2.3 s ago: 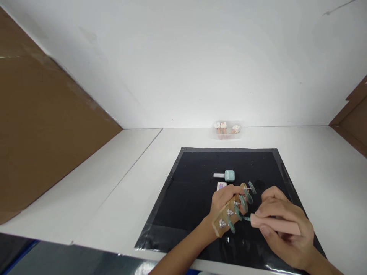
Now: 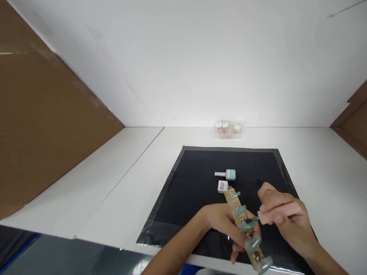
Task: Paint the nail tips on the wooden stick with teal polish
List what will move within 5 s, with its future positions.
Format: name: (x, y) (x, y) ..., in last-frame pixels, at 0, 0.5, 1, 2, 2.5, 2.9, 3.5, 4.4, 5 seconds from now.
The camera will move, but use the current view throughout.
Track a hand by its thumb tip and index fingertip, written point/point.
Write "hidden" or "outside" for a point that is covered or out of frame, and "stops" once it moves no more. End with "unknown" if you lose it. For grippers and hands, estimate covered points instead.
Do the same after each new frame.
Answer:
wooden stick with teal nail tips: (244, 225) (244, 209) (229, 202) stops
pink-handled nail polish brush: (275, 214) (281, 196) (280, 209) (277, 218) (275, 217) (273, 213) (280, 220) (278, 221) (282, 221)
left hand: (248, 252)/(251, 247) (258, 223)/(256, 218) (241, 192)/(239, 190) (240, 189)/(242, 189) stops
right hand: (276, 216)/(259, 224) (274, 195)/(264, 195) (268, 202)/(259, 198) (265, 206)/(258, 208) (265, 208)/(256, 211) (265, 205)/(257, 205) (269, 210)/(257, 213) (267, 211)/(255, 214) (269, 212)/(260, 212)

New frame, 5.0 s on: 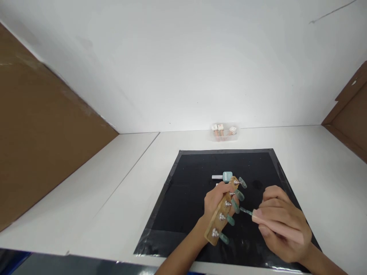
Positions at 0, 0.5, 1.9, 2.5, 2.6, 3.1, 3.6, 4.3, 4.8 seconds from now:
wooden stick with teal nail tips: (224, 209) (226, 211) (227, 210) (226, 210) (226, 210) (225, 210) (225, 209) (226, 207) (231, 220)
pink-handled nail polish brush: (273, 225) (271, 229) (268, 231) (272, 230) (269, 228) (270, 230) (274, 231) (273, 231) (279, 207)
left hand: (235, 192)/(235, 195) (237, 197)/(237, 196) (241, 200)/(237, 197) (241, 200)/(237, 196) (241, 200)/(237, 197) (240, 200)/(237, 197) (240, 200)/(236, 196) (244, 199)/(235, 196) (241, 241)/(241, 230)
right hand: (262, 216)/(251, 218) (263, 222)/(251, 226) (259, 223)/(250, 225) (262, 223)/(252, 225) (261, 221)/(251, 223) (262, 221)/(251, 227) (263, 222)/(252, 228) (263, 222)/(253, 228) (274, 210)/(263, 204)

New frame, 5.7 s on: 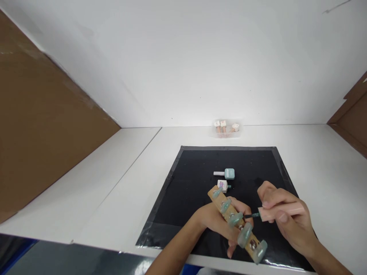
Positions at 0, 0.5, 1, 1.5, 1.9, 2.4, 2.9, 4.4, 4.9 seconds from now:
wooden stick with teal nail tips: (233, 219) (234, 220) (234, 222) (233, 223) (233, 224) (234, 224) (234, 224) (241, 208) (240, 212)
pink-handled nail polish brush: (277, 212) (275, 212) (275, 211) (277, 210) (274, 215) (276, 211) (275, 210) (291, 219) (290, 224)
left hand: (239, 246)/(243, 234) (241, 245)/(245, 236) (239, 252)/(245, 239) (235, 250)/(244, 239) (236, 253)/(243, 240) (236, 254)/(245, 241) (234, 253)/(245, 241) (258, 225)/(251, 217) (255, 233)/(249, 222)
right hand: (279, 214)/(261, 214) (277, 216)/(260, 215) (278, 217)/(258, 218) (279, 216)/(259, 216) (279, 218)/(257, 217) (279, 216)/(258, 219) (277, 213)/(260, 220) (287, 212)/(273, 236) (288, 216)/(270, 237)

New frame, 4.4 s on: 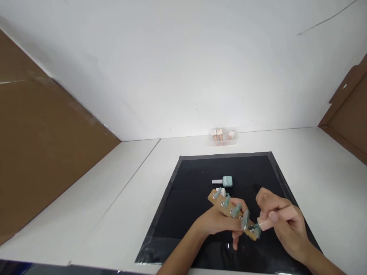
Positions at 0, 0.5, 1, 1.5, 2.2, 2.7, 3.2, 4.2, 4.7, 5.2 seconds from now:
wooden stick with teal nail tips: (233, 213) (232, 218) (233, 221) (234, 222) (231, 213) (227, 212) (223, 205) (222, 198) stops
pink-handled nail polish brush: (273, 219) (271, 224) (273, 211) (271, 218) (277, 201) (279, 200) (271, 198) (269, 198) stops
left hand: (248, 228)/(243, 222) (245, 236)/(242, 227) (244, 242)/(243, 231) (246, 243)/(244, 232) (245, 228)/(242, 221) (242, 229)/(239, 219) (243, 221)/(236, 206) (237, 209)/(240, 195) (237, 205)/(245, 195) (241, 206)/(247, 194)
right hand: (268, 213)/(260, 237) (268, 216)/(257, 238) (270, 206)/(259, 226) (269, 209)/(259, 226) (277, 187)/(268, 203) (280, 183)/(271, 202) (270, 180)/(264, 199) (270, 180)/(264, 198) (270, 179)/(265, 198) (269, 178)/(263, 195)

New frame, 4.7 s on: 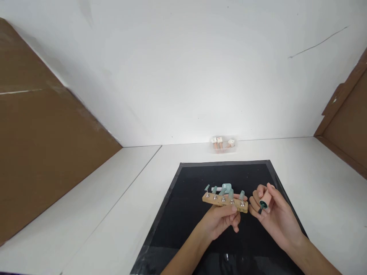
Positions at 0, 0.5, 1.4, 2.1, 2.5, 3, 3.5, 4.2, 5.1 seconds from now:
wooden stick with teal nail tips: (224, 202) (225, 203) (227, 202) (225, 202) (223, 201) (222, 204) (224, 204) (228, 208) (228, 208)
pink-handled nail polish brush: (265, 199) (265, 198) (261, 195) (263, 194) (265, 193) (266, 192) (267, 194) (271, 197) (268, 194)
left hand: (237, 207)/(245, 199) (241, 208)/(246, 198) (246, 203)/(247, 203) (243, 204)/(245, 205) (237, 205)/(245, 208) (239, 210)/(243, 200) (241, 213)/(245, 203) (243, 215)/(250, 215) (242, 216)/(248, 216)
right hand: (266, 182)/(262, 200) (265, 181)/(260, 198) (259, 180)/(258, 194) (262, 180)/(261, 193) (264, 179)/(264, 190) (263, 179)/(263, 190) (266, 180)/(264, 193) (271, 185)/(261, 198) (267, 181)/(263, 196)

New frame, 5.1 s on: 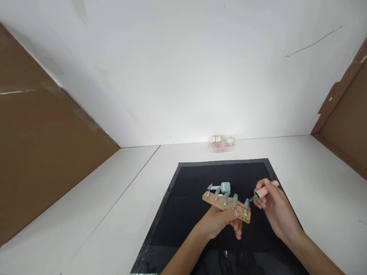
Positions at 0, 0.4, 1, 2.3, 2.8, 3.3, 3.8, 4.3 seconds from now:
left hand: (239, 213)/(245, 212) (239, 214)/(247, 214) (239, 214)/(248, 217) (243, 218)/(247, 203) (247, 221)/(249, 204) (247, 219)/(252, 199) (247, 221)/(252, 208) (248, 222)/(249, 208)

